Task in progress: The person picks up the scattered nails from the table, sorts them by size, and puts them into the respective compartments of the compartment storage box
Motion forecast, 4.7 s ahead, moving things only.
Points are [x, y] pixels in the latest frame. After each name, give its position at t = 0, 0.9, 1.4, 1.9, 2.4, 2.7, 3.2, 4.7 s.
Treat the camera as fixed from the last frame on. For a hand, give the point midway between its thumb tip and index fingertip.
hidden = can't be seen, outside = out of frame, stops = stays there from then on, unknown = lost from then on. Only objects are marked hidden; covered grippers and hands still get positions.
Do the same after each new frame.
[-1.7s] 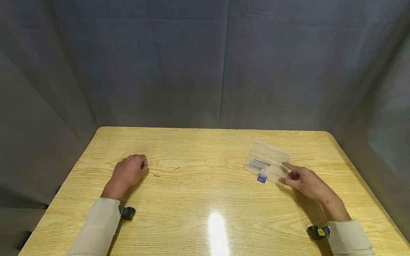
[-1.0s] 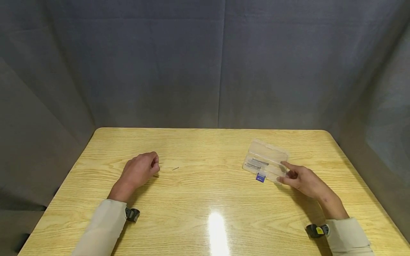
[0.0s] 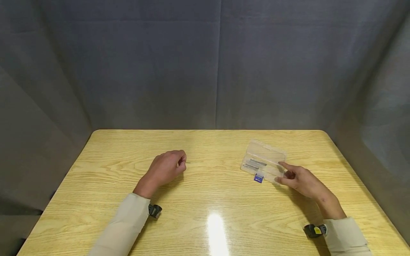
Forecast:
small thin metal nail: [188, 163] [228, 164] [249, 166] [263, 167] [273, 172] hidden hidden hidden
left hand: [184, 162] [221, 162] [240, 162] [254, 162] [265, 164] [266, 164] [258, 164] [203, 164]

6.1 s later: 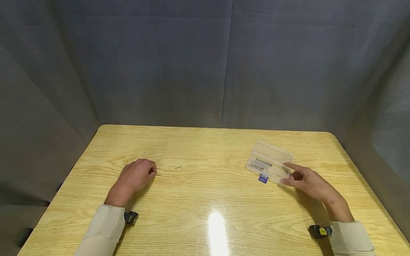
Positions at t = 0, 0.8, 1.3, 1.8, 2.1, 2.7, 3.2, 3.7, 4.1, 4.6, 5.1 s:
small thin metal nail: [158, 174] [158, 174] [159, 175] [162, 177] [165, 177] [179, 175] [196, 174] [212, 172] [224, 170] [244, 171] [257, 171]
left hand: [159, 171] [157, 173] [157, 175] [161, 177] [164, 176] [175, 175] [191, 173] [205, 171] [217, 169] [233, 169] [247, 169]

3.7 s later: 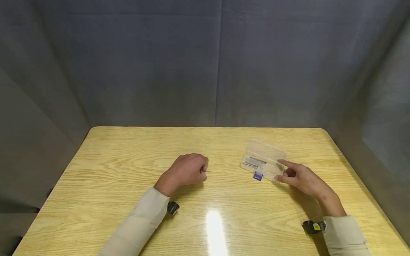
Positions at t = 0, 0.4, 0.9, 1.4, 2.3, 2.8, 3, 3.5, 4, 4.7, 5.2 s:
small thin metal nail: [208, 171] [219, 170] [238, 170] [252, 169] [267, 167] [270, 169] [269, 169] stops
left hand: [200, 171] [212, 169] [228, 168] [242, 167] [258, 166] [263, 165] [263, 164] [258, 164] [246, 163] [208, 162] [192, 160]

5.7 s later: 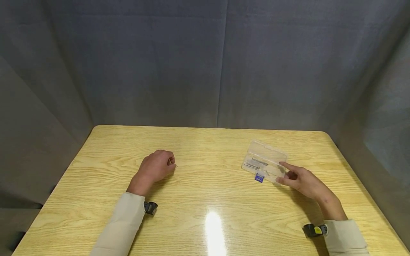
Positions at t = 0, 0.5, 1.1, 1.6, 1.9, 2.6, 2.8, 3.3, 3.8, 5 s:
small thin metal nail: [176, 167] [176, 167] [176, 167] [176, 167] [176, 167] [176, 167] [177, 168] [185, 166] [193, 165] [225, 166]
left hand: [177, 163] [173, 166] [174, 166] [173, 167] [174, 167] [174, 167] [175, 169] [183, 166] [192, 165] [222, 163]

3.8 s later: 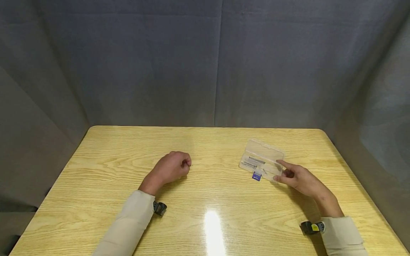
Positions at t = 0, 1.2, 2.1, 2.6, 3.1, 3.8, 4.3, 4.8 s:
small thin metal nail: [190, 165] [222, 165] [240, 166] [248, 166] [258, 166] [264, 166] [271, 168] hidden
left hand: [190, 164] [219, 162] [235, 164] [241, 165] [251, 165] [258, 164] [266, 165] [261, 163]

